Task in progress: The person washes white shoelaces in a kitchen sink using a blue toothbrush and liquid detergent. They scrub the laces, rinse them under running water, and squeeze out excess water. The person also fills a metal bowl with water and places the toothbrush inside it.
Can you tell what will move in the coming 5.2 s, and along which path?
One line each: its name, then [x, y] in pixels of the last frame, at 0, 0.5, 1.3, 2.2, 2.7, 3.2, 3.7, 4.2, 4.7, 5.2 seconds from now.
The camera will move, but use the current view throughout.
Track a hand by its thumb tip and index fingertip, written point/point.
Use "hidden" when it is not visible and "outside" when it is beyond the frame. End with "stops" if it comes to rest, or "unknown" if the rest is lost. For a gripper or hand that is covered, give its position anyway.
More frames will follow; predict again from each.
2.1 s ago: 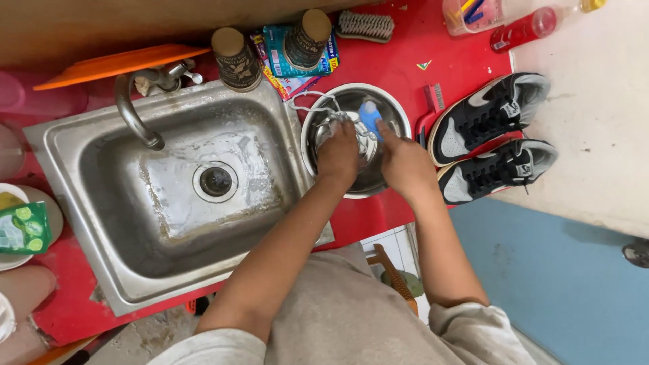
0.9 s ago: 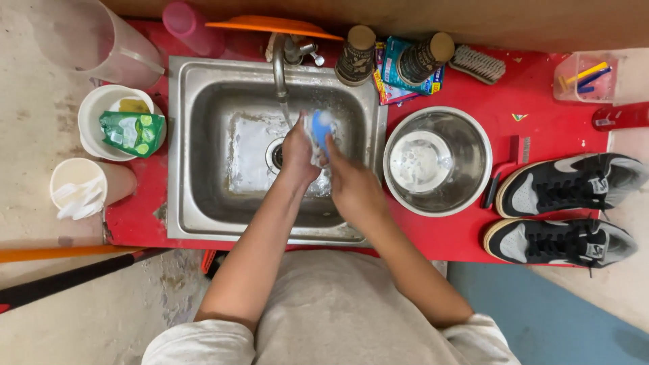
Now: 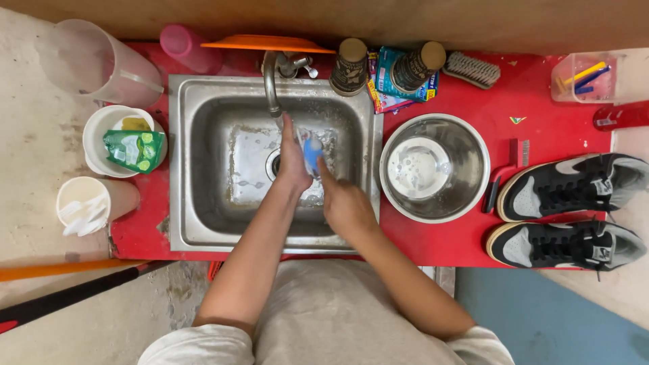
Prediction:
white shoelaces: [309, 154] [310, 152] [309, 164] [308, 140] [316, 144] [317, 155] [305, 150] [307, 159] stops
blue long-handled brush: [331, 191] [330, 194] [342, 154] [361, 164] [337, 169] [335, 169] [350, 191] [328, 196] [327, 194] [341, 180]
left hand: [286, 112]/[316, 135] [286, 109]/[325, 126] [314, 119]/[327, 148] [298, 134]/[311, 128] [315, 147]/[324, 135] [313, 151]/[325, 147] [298, 155]/[312, 152] [314, 159]/[319, 153] [312, 159]/[319, 150] [307, 159]/[314, 148]
right hand: [328, 183]/[320, 152] [328, 186]/[321, 154] [317, 158]/[320, 139] [344, 160]/[342, 150] [336, 175]/[326, 140] [330, 173]/[324, 140] [338, 185]/[333, 159] [324, 188]/[318, 156] [323, 184]/[316, 155] [332, 176]/[326, 147]

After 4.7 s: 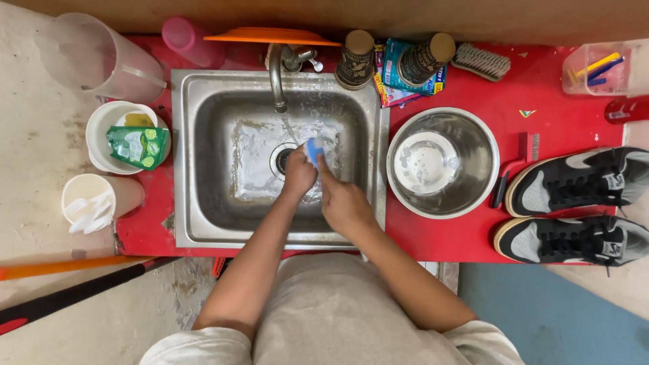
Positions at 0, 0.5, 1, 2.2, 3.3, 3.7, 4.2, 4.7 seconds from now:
white shoelaces: [309, 154] [310, 156] [297, 157] [317, 157] [322, 160] [315, 163] [322, 164] [322, 158]
blue long-handled brush: [332, 191] [346, 176] [342, 183] [339, 194] [349, 177] [339, 195] [349, 187] [347, 173]
left hand: [316, 155]/[323, 146] [311, 156]/[318, 144] [299, 160]/[309, 149] [321, 161]/[329, 147] [322, 162]/[332, 157] [322, 166]/[328, 158] stops
right hand: [327, 180]/[321, 151] [337, 172]/[331, 143] [334, 176]/[325, 144] [336, 187]/[328, 156] [343, 173]/[339, 143] [336, 191]/[331, 162] [343, 183]/[337, 154] [341, 178]/[333, 147]

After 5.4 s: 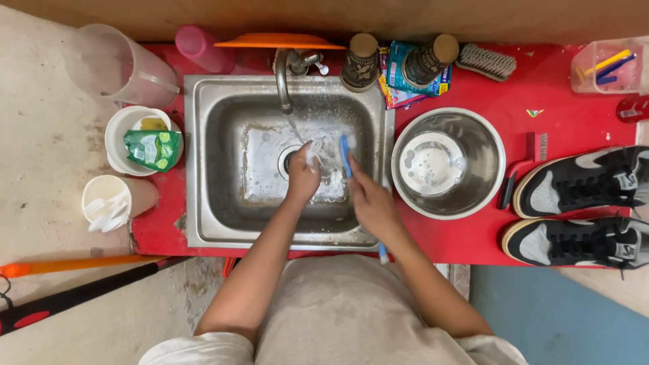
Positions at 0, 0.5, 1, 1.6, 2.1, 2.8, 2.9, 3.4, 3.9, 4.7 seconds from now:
white shoelaces: [318, 155] [320, 160] [331, 162] [325, 175] [328, 164] [326, 165] [334, 158] [329, 158] [315, 129] [328, 163]
blue long-handled brush: [360, 193] [343, 189] [354, 174] [345, 180] [362, 149] [347, 185] [353, 166] [349, 183] [342, 192] [351, 161]
left hand: [317, 159]/[322, 148] [325, 160]/[328, 163] [326, 164]/[331, 172] [322, 148]/[319, 167] [319, 146]/[335, 161] [329, 160]/[333, 162] [333, 166]/[338, 168] [308, 145]/[346, 159] [295, 133]/[338, 148] [294, 142]/[347, 168]
right hand: [350, 183]/[344, 154] [342, 181]/[335, 150] [348, 165]/[341, 140] [342, 178]/[333, 151] [353, 149]/[356, 115] [347, 179]/[339, 149] [351, 166]/[344, 137] [346, 181]/[338, 147] [342, 187]/[332, 154] [327, 182]/[327, 147]

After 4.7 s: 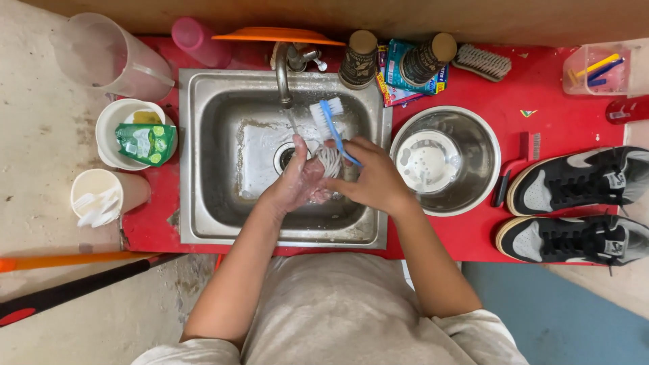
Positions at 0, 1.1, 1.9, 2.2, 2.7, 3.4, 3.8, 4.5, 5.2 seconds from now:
white shoelaces: [328, 160] [328, 145] [317, 150] [316, 148] [331, 170] [330, 160] [324, 158] [332, 160] [331, 163]
blue long-handled brush: [351, 158] [371, 125] [343, 208] [344, 209] [353, 195] [353, 169] [344, 191] [354, 167] [357, 170]
left hand: [294, 138]/[345, 165] [325, 144]/[339, 143] [294, 119]/[332, 123] [298, 130]/[334, 126] [314, 130]/[345, 129] [313, 128]/[347, 138] [308, 127]/[341, 127] [323, 133]/[347, 149] [306, 128]/[348, 146]
right hand: [326, 179]/[327, 143] [340, 137]/[341, 116] [337, 195]/[328, 165] [336, 197]/[326, 166] [344, 186]/[338, 159] [349, 175]/[340, 142] [340, 191]/[332, 156] [351, 172]/[343, 138] [353, 169]/[346, 136]

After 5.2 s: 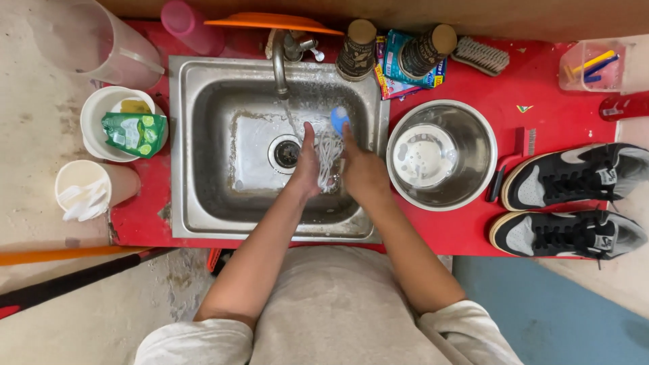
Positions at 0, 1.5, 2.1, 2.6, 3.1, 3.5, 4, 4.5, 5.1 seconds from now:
white shoelaces: [328, 157] [319, 141] [331, 143] [317, 119] [326, 133] [328, 132] [327, 138] [335, 134] [322, 130]
blue long-handled brush: [354, 164] [356, 180] [354, 161] [335, 188] [355, 159] [369, 148] [366, 172] [344, 187] [344, 190]
left hand: [302, 121]/[344, 140] [312, 120]/[337, 127] [323, 119]/[351, 126] [309, 110]/[335, 106] [316, 115]/[338, 126] [322, 117]/[349, 115] [316, 114]/[344, 120] [317, 118]/[338, 128] [316, 118]/[332, 111]
right hand: [350, 164]/[343, 130] [349, 173]/[345, 142] [347, 164]/[341, 132] [334, 177]/[328, 142] [346, 162]/[343, 127] [345, 142]/[352, 131] [355, 166]/[358, 137] [334, 172]/[330, 148] [341, 182]/[332, 156]

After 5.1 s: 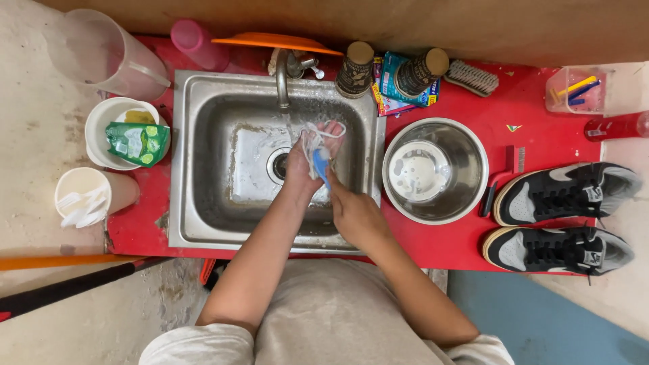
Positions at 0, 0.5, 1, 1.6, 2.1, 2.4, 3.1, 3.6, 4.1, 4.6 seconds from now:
white shoelaces: [318, 142] [326, 150] [333, 139] [297, 131] [312, 137] [289, 137] [281, 129] [287, 133] [292, 137] [296, 140]
blue long-handled brush: [339, 201] [345, 180] [350, 164] [451, 201] [443, 192] stops
left hand: [313, 131]/[328, 125] [318, 131]/[336, 125] [328, 134]/[348, 130] [287, 113]/[299, 125] [325, 147]/[319, 154] [301, 155]/[293, 134] [285, 114]/[293, 112] [267, 118]/[279, 112] [266, 120]/[288, 117] [262, 126]/[288, 120]
right hand: [337, 192]/[328, 167] [338, 184]/[333, 153] [344, 174]/[341, 142] [437, 191]/[441, 189] [318, 127]/[310, 111] [287, 112]/[285, 118] [290, 110]/[295, 125] [279, 130]/[269, 123] [270, 135]/[263, 125] [305, 102]/[302, 133]

